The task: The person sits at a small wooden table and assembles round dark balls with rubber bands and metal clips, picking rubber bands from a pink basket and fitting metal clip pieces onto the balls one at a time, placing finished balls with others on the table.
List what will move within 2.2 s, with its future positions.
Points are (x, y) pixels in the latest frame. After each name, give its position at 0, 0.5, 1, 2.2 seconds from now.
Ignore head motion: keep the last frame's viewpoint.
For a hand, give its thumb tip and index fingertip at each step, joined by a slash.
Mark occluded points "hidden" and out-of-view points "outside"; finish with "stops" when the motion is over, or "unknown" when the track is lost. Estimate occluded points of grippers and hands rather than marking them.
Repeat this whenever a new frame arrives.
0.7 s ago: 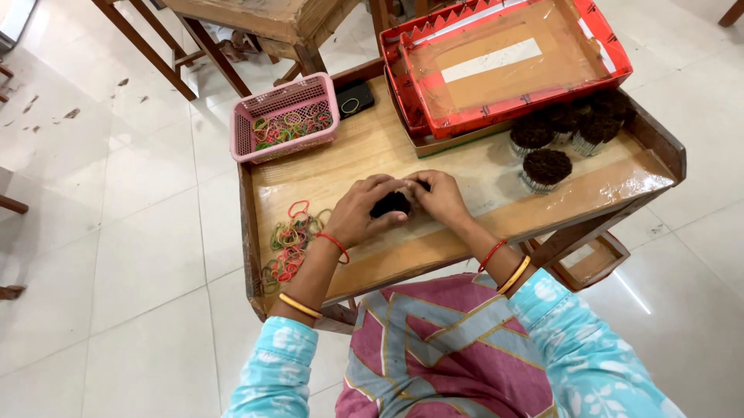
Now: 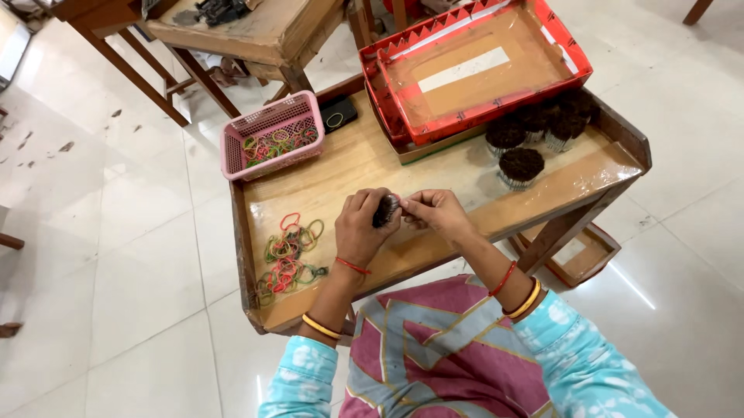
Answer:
dark round bundle with metal clips: (386, 210) (366, 212) (368, 216) (346, 208)
left hand: (398, 213)/(389, 194) (362, 201)/(365, 193) (356, 203)/(374, 201) (337, 205)/(344, 198)
right hand: (407, 202)/(403, 208) (398, 190)/(387, 193) (387, 199)/(388, 199) (360, 230)/(369, 215)

